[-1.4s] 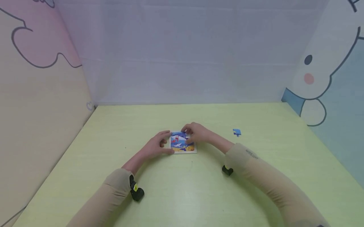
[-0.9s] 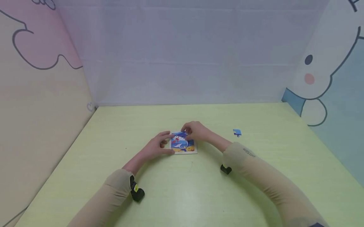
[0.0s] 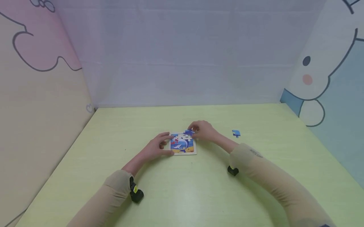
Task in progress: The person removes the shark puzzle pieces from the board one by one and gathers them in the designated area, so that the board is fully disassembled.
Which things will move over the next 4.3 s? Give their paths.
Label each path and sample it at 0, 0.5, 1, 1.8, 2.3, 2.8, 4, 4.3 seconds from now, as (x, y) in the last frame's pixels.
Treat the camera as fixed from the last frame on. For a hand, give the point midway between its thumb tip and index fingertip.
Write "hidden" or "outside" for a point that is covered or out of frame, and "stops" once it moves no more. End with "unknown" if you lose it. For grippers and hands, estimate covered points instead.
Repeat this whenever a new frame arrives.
dark blue shark-fin puzzle piece: (189, 133) (197, 132) (207, 132) (216, 132) (219, 132) stops
right hand: (189, 133) (197, 133) (208, 132) (218, 132) (221, 132) stops

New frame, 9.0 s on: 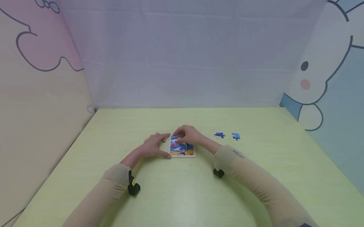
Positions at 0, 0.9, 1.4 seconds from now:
blue and white corner puzzle piece: (175, 138) (194, 128) (202, 131)
right hand: (174, 139) (194, 127) (203, 129)

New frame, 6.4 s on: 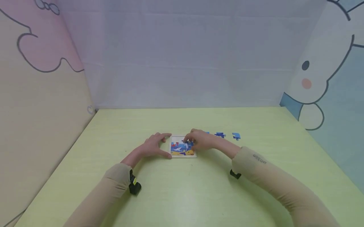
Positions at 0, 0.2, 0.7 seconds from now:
right hand: (187, 146) (186, 147) (194, 147)

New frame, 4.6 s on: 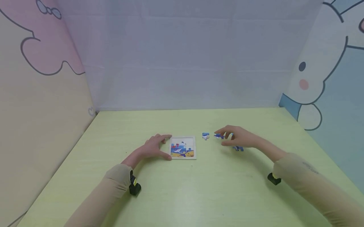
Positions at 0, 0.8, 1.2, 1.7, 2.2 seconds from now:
right hand: (218, 139) (185, 139) (181, 147) stops

